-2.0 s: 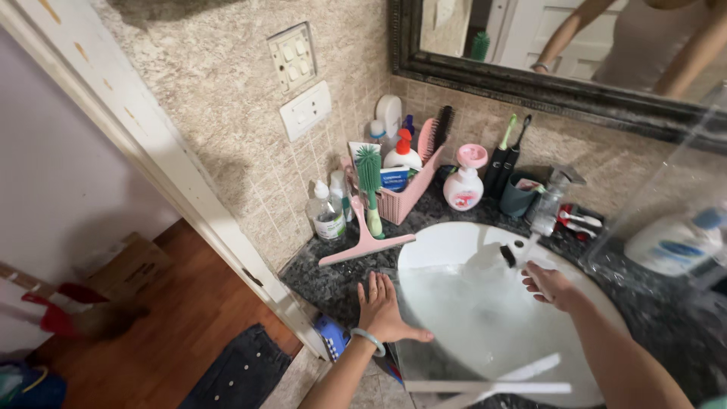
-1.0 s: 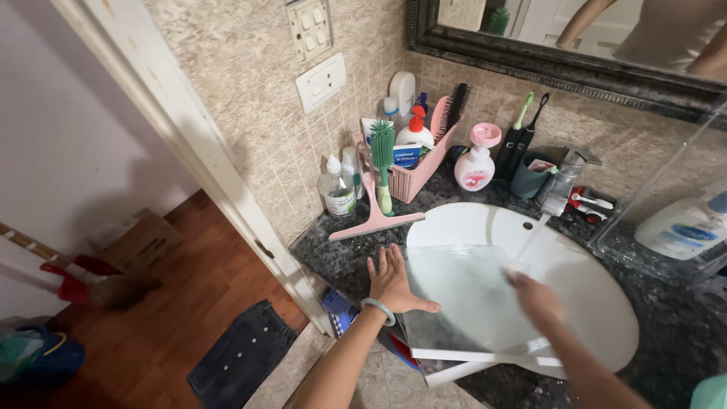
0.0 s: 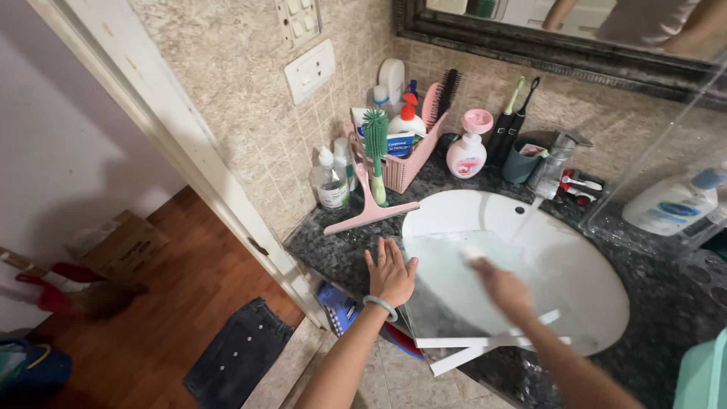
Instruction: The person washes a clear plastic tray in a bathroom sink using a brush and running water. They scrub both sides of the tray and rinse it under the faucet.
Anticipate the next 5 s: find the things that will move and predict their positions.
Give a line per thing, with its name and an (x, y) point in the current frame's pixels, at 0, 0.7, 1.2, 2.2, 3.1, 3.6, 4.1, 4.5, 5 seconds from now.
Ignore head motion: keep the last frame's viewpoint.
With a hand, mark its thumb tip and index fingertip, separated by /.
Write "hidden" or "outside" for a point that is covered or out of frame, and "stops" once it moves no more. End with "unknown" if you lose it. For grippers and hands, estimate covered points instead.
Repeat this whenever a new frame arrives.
white scrub brush with black bristles: (486, 272) (474, 291) (524, 305) (508, 224) (445, 275) (459, 284) (440, 292) (438, 295) (438, 302)
left hand: (416, 261)/(390, 242) (415, 263)/(392, 246) (417, 267)/(392, 246) (452, 259)/(432, 233) (440, 244)/(424, 242) (443, 257)/(428, 260) (423, 262)/(413, 260) (420, 265)/(413, 263) (417, 271)/(417, 269)
right hand: (484, 268)/(482, 271) (468, 291)/(472, 282) (511, 303)/(516, 298) (502, 223)/(497, 222) (484, 226)/(478, 237) (426, 235)/(418, 240) (451, 302)/(436, 275) (494, 263)/(501, 256) (429, 301)/(431, 275)

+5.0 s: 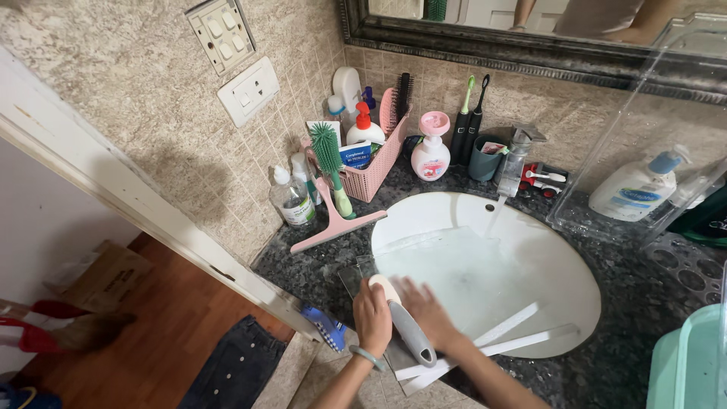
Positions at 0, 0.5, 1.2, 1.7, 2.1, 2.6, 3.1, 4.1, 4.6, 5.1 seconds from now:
white scrub brush with black bristles: (403, 319) (426, 289) (491, 282) (484, 282) (485, 281) (486, 283) (433, 268) (448, 254) (497, 282) (537, 294)
left hand: (379, 289)/(380, 286) (399, 260)/(390, 268) (454, 285)/(435, 259) (449, 297)/(418, 260) (450, 298)/(420, 264) (451, 308)/(426, 271) (431, 331)/(399, 278) (421, 323)/(390, 272) (405, 263)/(393, 252) (405, 270)/(390, 247)
right hand: (399, 315)/(401, 286) (426, 271)/(421, 263) (486, 267)/(480, 270) (480, 267)/(481, 266) (479, 268)/(480, 266) (480, 268)/(481, 267) (427, 266)/(428, 264) (433, 250)/(437, 249) (479, 278)/(499, 281) (514, 284)/(538, 290)

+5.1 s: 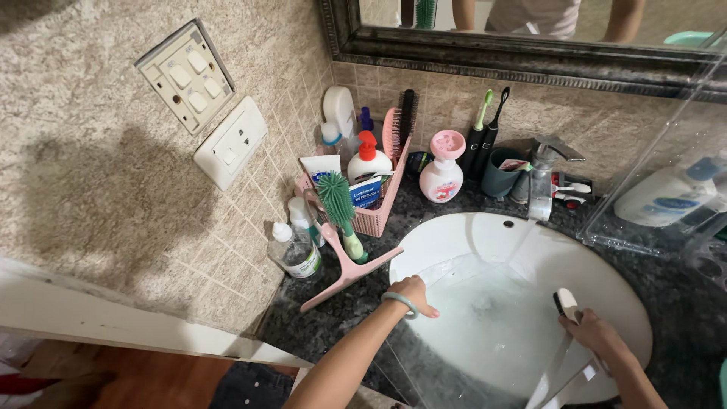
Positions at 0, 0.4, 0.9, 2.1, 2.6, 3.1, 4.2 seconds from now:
clear plastic tray with white edge: (483, 335) (490, 331) (498, 329) (487, 335) stops
white scrub brush with black bristles: (578, 322) (604, 311) (620, 314) (594, 318) (589, 310) (596, 305) (598, 312)
left hand: (436, 317)/(413, 288) (437, 311)/(409, 302) (464, 289)/(429, 295) (450, 280)/(443, 291) (447, 280)/(437, 288) (459, 289)/(430, 294) (450, 280)/(439, 294)
right hand: (552, 314)/(576, 316) (581, 314)/(605, 311) (594, 315)/(619, 318) (571, 313)/(586, 317) (568, 307)/(582, 310) (572, 304)/(589, 306) (574, 309)/(591, 312)

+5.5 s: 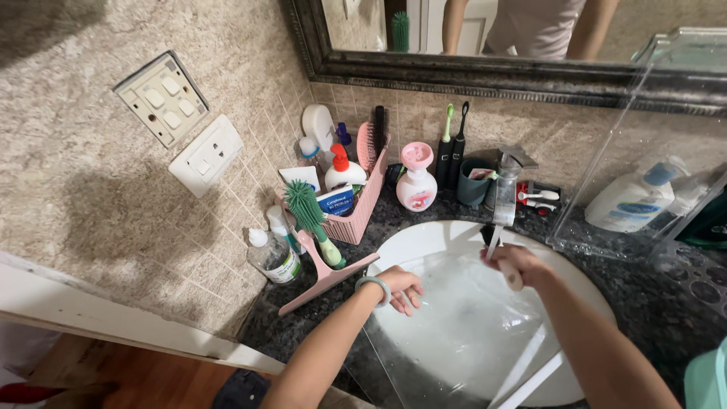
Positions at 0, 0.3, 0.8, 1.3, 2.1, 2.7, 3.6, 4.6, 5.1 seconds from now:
white scrub brush with black bristles: (503, 257) (455, 279) (457, 283) (450, 303) (428, 306) (454, 292) (506, 260) (464, 301) (430, 314)
left hand: (418, 286)/(419, 292) (425, 286)/(423, 293) (420, 282)/(420, 297) (402, 266)/(416, 298) (401, 266)/(414, 300) (394, 260)/(413, 298) (418, 289)/(416, 301) (404, 272)/(415, 305) (404, 268)/(412, 299)
right hand: (487, 254)/(483, 252) (447, 276)/(442, 271) (449, 281)/(440, 278) (450, 304)/(439, 283) (434, 304)/(429, 284) (434, 296)/(436, 277) (492, 241)/(491, 249) (452, 305)/(445, 284) (432, 315)/(422, 298)

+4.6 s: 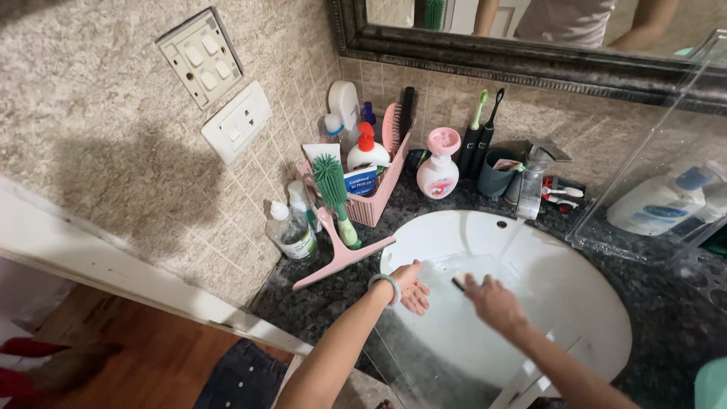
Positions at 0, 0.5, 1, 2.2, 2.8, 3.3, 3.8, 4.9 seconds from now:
clear plastic tray with white edge: (469, 332) (470, 334) (467, 331) (467, 337) (464, 338) (466, 325) (478, 309) (561, 308)
white scrub brush with black bristles: (477, 294) (442, 304) (454, 288) (468, 292) (425, 326) (545, 284) (598, 298) outside
left hand: (417, 261)/(425, 294) (417, 257)/(422, 288) (416, 257)/(423, 291) (418, 260)/(426, 293) (423, 262)/(427, 292) (441, 296)/(420, 302) (446, 266)/(434, 278) (533, 249)/(529, 249)
right hand: (465, 297)/(459, 276) (445, 305)/(435, 288) (444, 291)/(440, 275) (453, 299)/(450, 280) (435, 324)/(423, 298) (515, 282)/(533, 281) (573, 299)/(593, 303) (726, 352)/outside

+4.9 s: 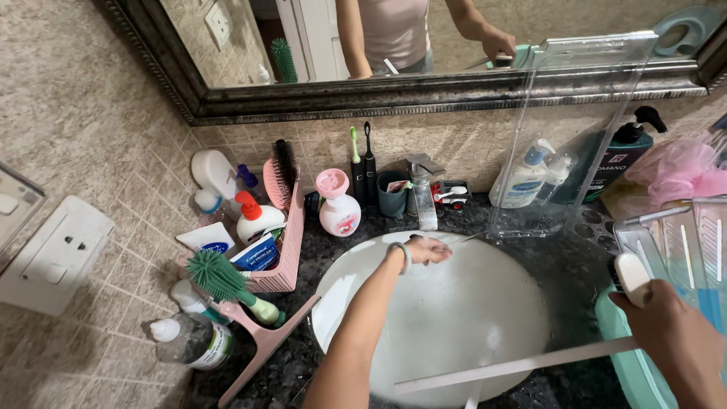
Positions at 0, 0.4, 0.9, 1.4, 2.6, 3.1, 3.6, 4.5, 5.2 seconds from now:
clear plastic tray with white edge: (488, 307) (477, 301) (478, 303) (481, 302) (480, 307) (478, 307) (473, 299) (460, 309) (430, 330)
white scrub brush with black bristles: (640, 293) (617, 298) (628, 302) (631, 302) (643, 304) (648, 300) (627, 288) (628, 283) (548, 301)
left hand: (448, 259)/(445, 258) (437, 263)/(432, 261) (431, 264)/(430, 258) (437, 259)/(431, 258) (421, 255)/(429, 251) (426, 251)/(428, 250) (441, 231)/(439, 241) (427, 261)/(424, 262) (400, 256)/(392, 283)
right hand: (612, 298)/(649, 306) (590, 302)/(615, 303) (595, 303)/(618, 310) (596, 301)/(618, 308) (603, 304)/(625, 315) (607, 300)/(626, 308) (594, 289)/(616, 297) (594, 286)/(596, 283) (524, 298)/(534, 298)

